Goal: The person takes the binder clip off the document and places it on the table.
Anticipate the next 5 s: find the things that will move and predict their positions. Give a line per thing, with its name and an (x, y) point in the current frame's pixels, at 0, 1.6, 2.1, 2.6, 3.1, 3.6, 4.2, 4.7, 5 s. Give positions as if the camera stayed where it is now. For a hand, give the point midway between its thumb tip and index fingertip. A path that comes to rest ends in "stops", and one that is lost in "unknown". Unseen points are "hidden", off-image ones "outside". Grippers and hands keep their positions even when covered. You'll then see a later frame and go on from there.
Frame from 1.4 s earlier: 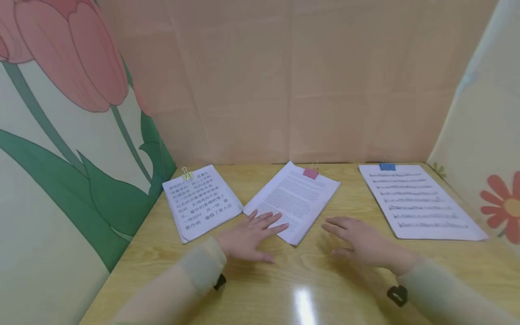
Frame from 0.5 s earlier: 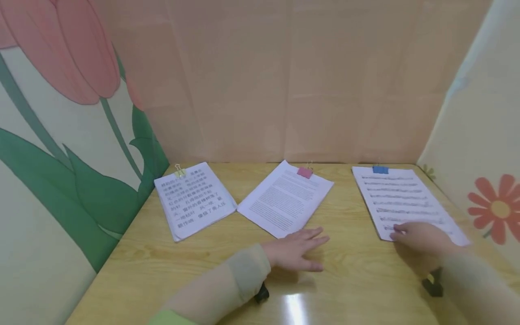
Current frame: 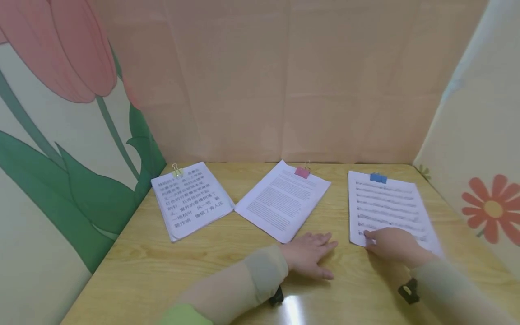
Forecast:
sheet music stack: (389, 211) (367, 251) (368, 250) (369, 252) (370, 249) (341, 253) (297, 256) (295, 253) (295, 252)
blue binder clip: (378, 178) (365, 204) (366, 203) (369, 198) (372, 190) (334, 187) (285, 190) (281, 189) (281, 189)
left hand: (346, 260) (331, 297) (331, 297) (331, 296) (325, 293) (314, 232) (295, 178) (296, 172) (296, 173)

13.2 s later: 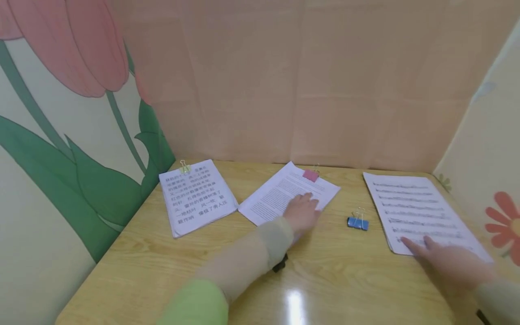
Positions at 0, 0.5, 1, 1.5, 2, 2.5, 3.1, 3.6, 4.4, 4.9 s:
small-print text document: (286, 199) (293, 205) (299, 213) (294, 231) (290, 244) stops
pink binder clip: (310, 175) (310, 175) (308, 177) (293, 189) (284, 197) (285, 199) (285, 199) (285, 199) (285, 198) (285, 191)
left hand: (329, 207) (268, 197) (273, 206) (266, 238) (262, 260) stops

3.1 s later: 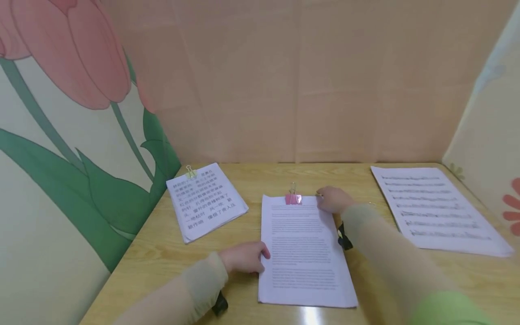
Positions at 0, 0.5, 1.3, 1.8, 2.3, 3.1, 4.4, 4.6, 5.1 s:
small-print text document: (303, 247) (303, 247) (302, 248) (303, 246) (306, 248) (306, 251) (307, 253) stops
pink binder clip: (293, 199) (293, 199) (294, 197) (293, 191) (296, 190) (296, 187) (299, 189) (300, 188) (298, 181)
left hand: (274, 266) (274, 265) (274, 265) (275, 265) (289, 195) (312, 172) (315, 172) (315, 171) (311, 166)
right hand: (328, 198) (328, 200) (328, 194) (330, 186) (333, 186) (338, 183) (340, 184) (340, 184) (341, 188)

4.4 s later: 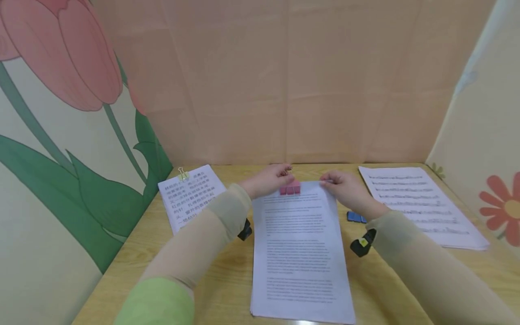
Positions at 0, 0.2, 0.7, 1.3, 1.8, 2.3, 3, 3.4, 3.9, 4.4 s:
small-print text document: (298, 249) (298, 249) (301, 252) (309, 249) (313, 243) (313, 242) (313, 236) (314, 235) (313, 233) (311, 232)
pink binder clip: (290, 188) (291, 187) (289, 180) (272, 182) (260, 203) (260, 214) stops
left hand: (305, 171) (305, 170) (301, 166) (283, 166) (272, 187) (273, 197) (270, 198) (285, 215) (302, 282) (305, 281)
right hand: (329, 182) (329, 182) (330, 187) (340, 185) (347, 183) (348, 182) (345, 178) (346, 178) (343, 177) (336, 179)

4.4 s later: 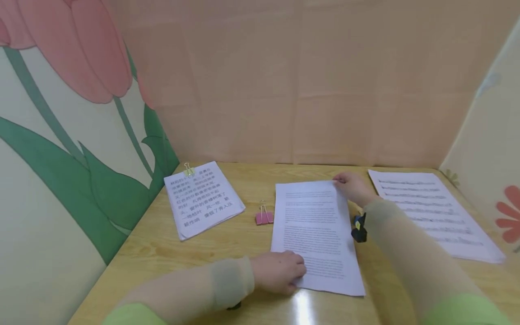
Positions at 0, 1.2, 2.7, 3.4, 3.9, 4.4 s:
small-print text document: (314, 235) (312, 232) (320, 211) (322, 200) stops
left hand: (307, 284) (307, 284) (315, 252) (318, 235) (318, 233) (298, 214)
right hand: (343, 182) (325, 271) unknown

